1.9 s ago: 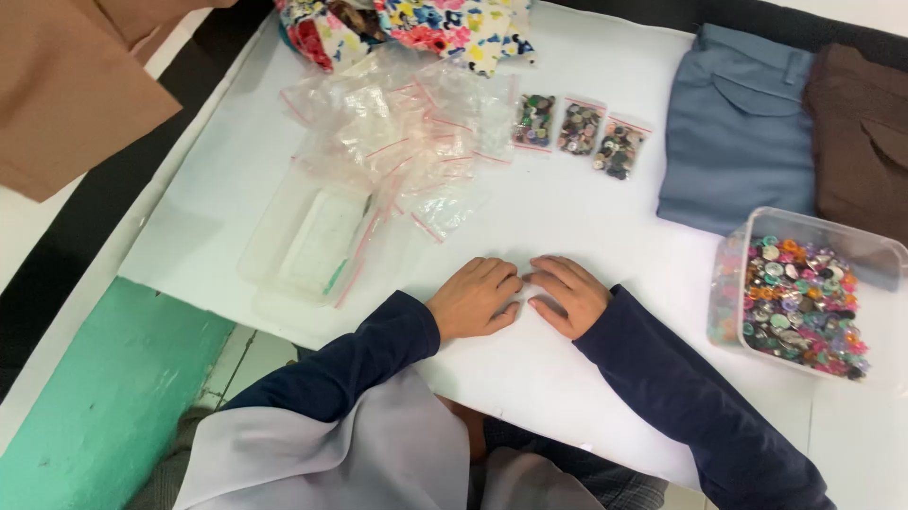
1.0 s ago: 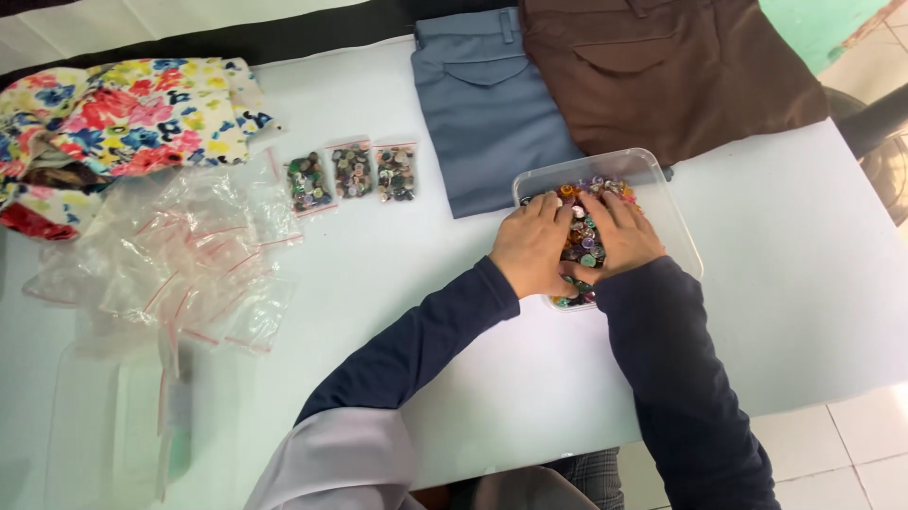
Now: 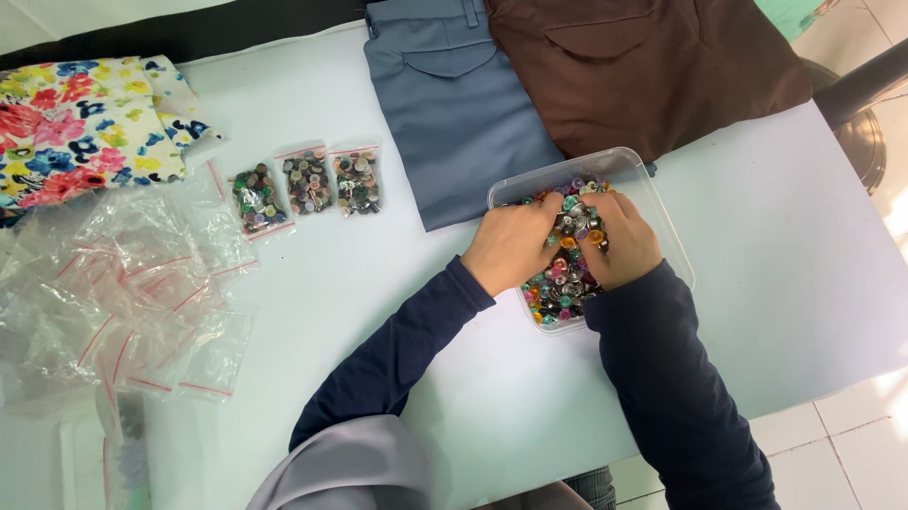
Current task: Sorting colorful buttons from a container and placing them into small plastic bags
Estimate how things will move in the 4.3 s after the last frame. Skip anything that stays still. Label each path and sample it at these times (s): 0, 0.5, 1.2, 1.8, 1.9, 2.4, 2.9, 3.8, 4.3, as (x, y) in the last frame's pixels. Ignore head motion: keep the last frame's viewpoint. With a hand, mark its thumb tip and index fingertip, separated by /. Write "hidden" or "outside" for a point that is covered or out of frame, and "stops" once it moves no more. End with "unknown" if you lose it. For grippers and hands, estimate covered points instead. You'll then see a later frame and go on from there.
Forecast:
pink button: hidden hidden hidden (523, 234) (496, 244) (401, 298) (405, 295) (412, 286) (412, 286)
left hand: (553, 240)/(554, 206) (568, 274)/(558, 231) (538, 256)/(548, 243) (531, 242)/(543, 227) (502, 256)/(508, 243) (399, 307)/(397, 298) (406, 304)/(404, 298) (521, 324)/(521, 298) (543, 287)/(537, 223)
right hand: (582, 230)/(580, 199) (583, 229)/(586, 187) (568, 241)/(565, 226) (596, 223)/(582, 201) (560, 254)/(551, 229) (428, 326)/(422, 316) (437, 289)/(430, 272) (541, 302)/(536, 297) (547, 294)/(552, 213)

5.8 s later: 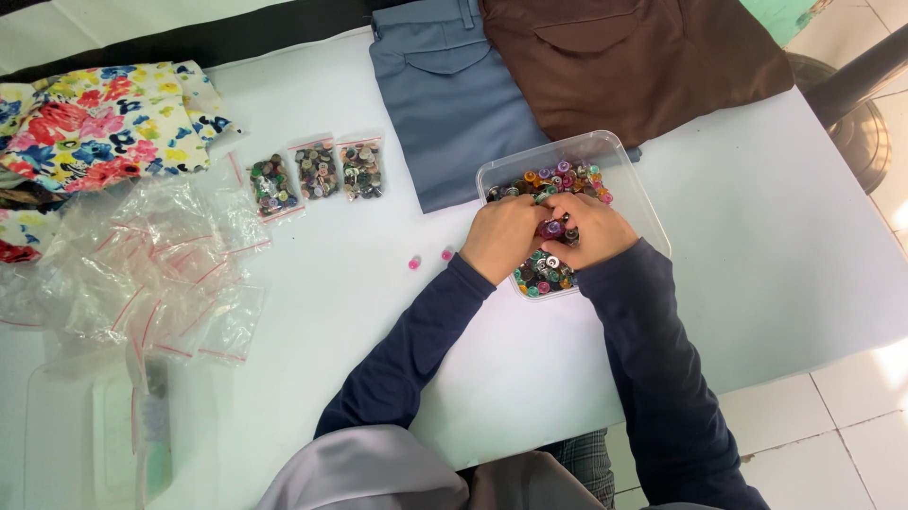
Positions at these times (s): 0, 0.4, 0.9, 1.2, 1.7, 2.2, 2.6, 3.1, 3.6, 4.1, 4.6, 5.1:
pink button: hidden hidden hidden hidden (464, 191) (347, 283) stops
left hand: (540, 241)/(543, 225) (535, 234)/(535, 219) (527, 225)/(529, 223) (530, 218)/(529, 217) (473, 202)/(469, 189) (343, 292)/(336, 282) (339, 294)/(337, 279) stops
right hand: (546, 244)/(549, 208) (569, 222)/(566, 200) (547, 233)/(547, 224) (556, 209)/(562, 214) (522, 248)/(522, 229) (385, 317)/(382, 310) (368, 274)/(363, 263) (372, 277)/(367, 268) (395, 275)/(389, 250) (405, 268)/(406, 257) (410, 266)/(412, 254) (406, 269)/(405, 249)

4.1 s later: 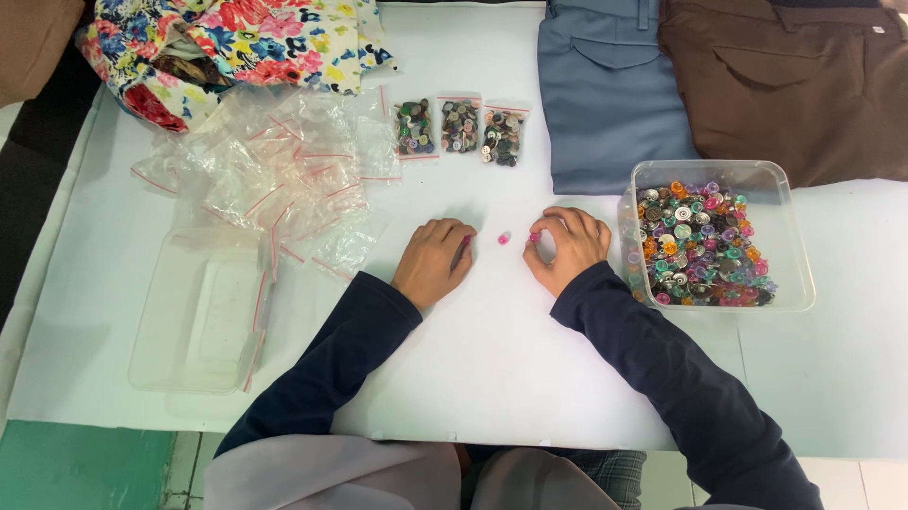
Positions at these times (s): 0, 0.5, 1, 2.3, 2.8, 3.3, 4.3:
left hand: (468, 248)/(472, 235) (466, 249)/(472, 233) (469, 251)/(473, 232) (583, 262)/(591, 235) (650, 276)/(660, 222) (660, 243)/(667, 216) (702, 212)/(709, 193)
right hand: (530, 245)/(536, 235) (533, 245)/(539, 234) (531, 247)/(538, 227) (669, 266)/(681, 232) (650, 297)/(671, 234) (684, 244)/(684, 208) (733, 216)/(732, 188)

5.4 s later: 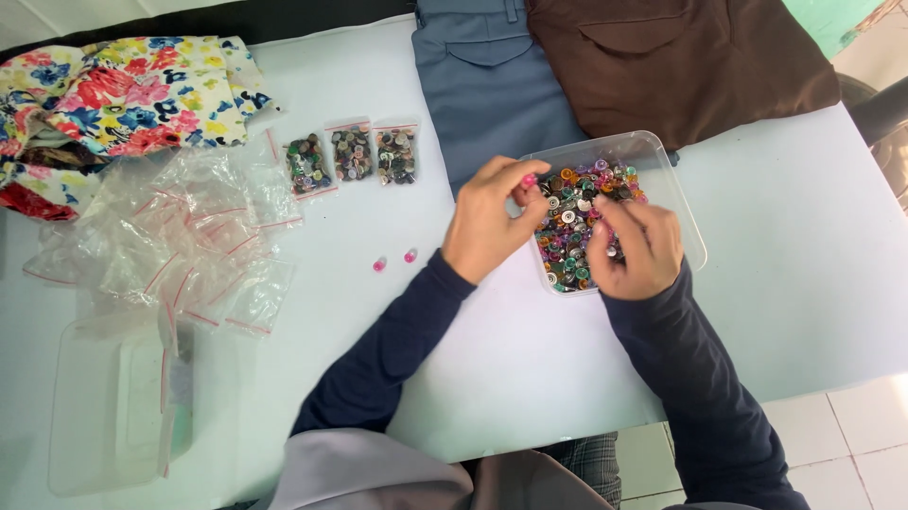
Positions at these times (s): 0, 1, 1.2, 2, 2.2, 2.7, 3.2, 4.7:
pink button: (528, 181) (446, 270) (445, 270) (446, 264) (448, 265) (449, 264) hidden (446, 264)
pink button: (594, 214) (470, 257) (471, 259) (472, 258) (472, 257) (471, 257) hidden hidden
left hand: (533, 189)/(546, 166) (447, 276)/(451, 254) (445, 276)/(445, 232) (448, 270)/(453, 249) (450, 269)/(454, 247) (451, 272)/(451, 246) (526, 264)/(528, 226) (587, 216)/(591, 203)
right hand: (601, 221)/(597, 199) (474, 263)/(465, 247) (471, 263)/(455, 245) (471, 260)/(459, 245) (471, 260)/(459, 246) (470, 260)/(457, 246) (550, 267)/(522, 263) (594, 212)/(590, 194)

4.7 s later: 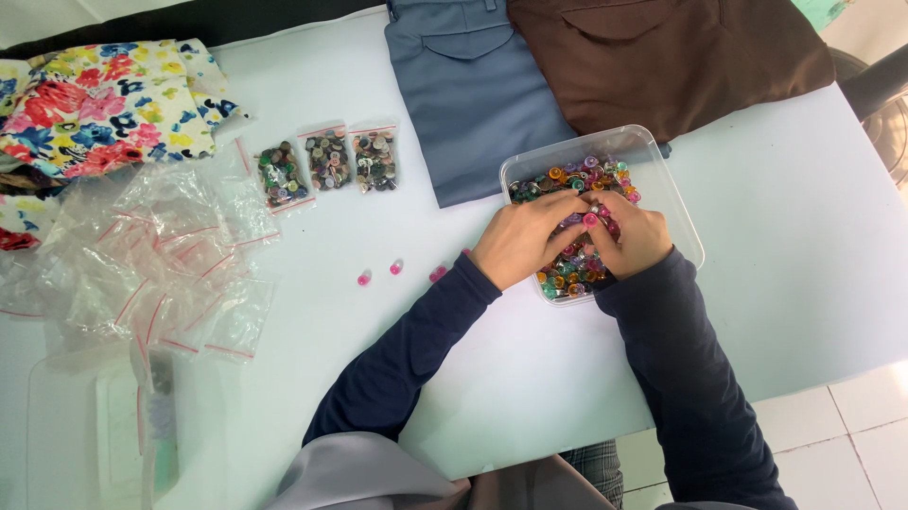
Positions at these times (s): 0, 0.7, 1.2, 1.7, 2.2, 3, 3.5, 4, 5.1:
pink button: hidden (575, 215) (566, 217) (390, 283) (355, 297) (359, 296) (356, 295) (357, 296) (363, 293)
pink button: (590, 220) (602, 209) (593, 200) (485, 312) (401, 307) (405, 286) stops
left hand: (580, 225)/(583, 211) (575, 223)/(578, 207) (569, 223)/(573, 208) (386, 297)/(391, 277) (350, 310)/(344, 298) (351, 306)/(351, 289) (347, 307)/(349, 288) (349, 309)/(348, 287) (573, 271)/(561, 215)
right hand: (586, 216)/(582, 197) (593, 214)/(585, 176) (586, 204)/(591, 173) (470, 321)/(474, 316) (378, 323)/(384, 310) (392, 296)/(363, 279) (394, 290)/(381, 276) (394, 298)/(378, 275) (566, 281)/(573, 212)

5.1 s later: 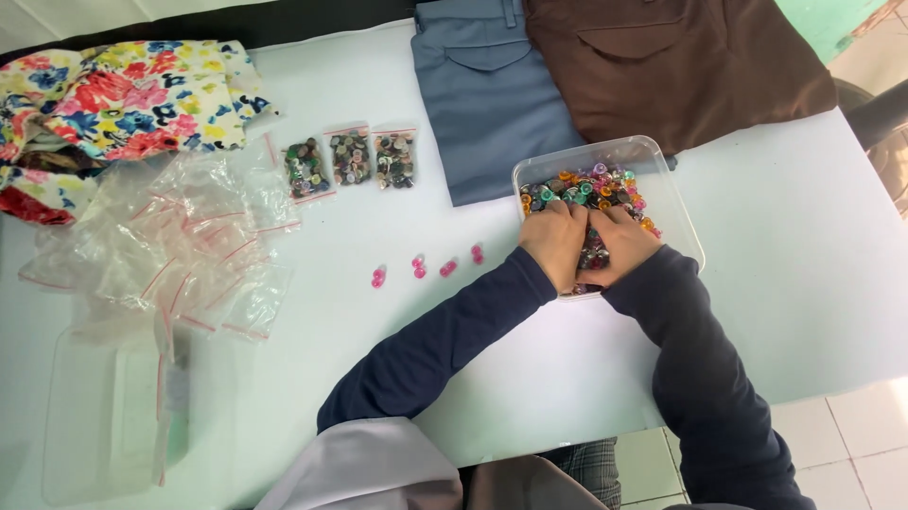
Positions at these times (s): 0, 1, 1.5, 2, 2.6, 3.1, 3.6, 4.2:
pink button: hidden hidden hidden hidden (569, 211) (550, 225) (370, 287) (322, 291)
pink button: hidden hidden hidden (592, 231) (597, 214) (595, 211) (468, 280) (333, 290)
left hand: (578, 272)/(569, 217) (568, 207)/(587, 183) (571, 243)/(588, 187) (565, 236)/(562, 225) (577, 230)/(584, 194) (558, 236)/(555, 223) (386, 284)/(375, 276) (328, 301)/(326, 286)
right hand: (571, 282)/(581, 216) (603, 218)/(591, 208) (613, 222)/(597, 193) (585, 239)/(579, 211) (591, 221)/(579, 200) (592, 211)/(601, 203) (483, 286)/(469, 284) (334, 296)/(329, 292)

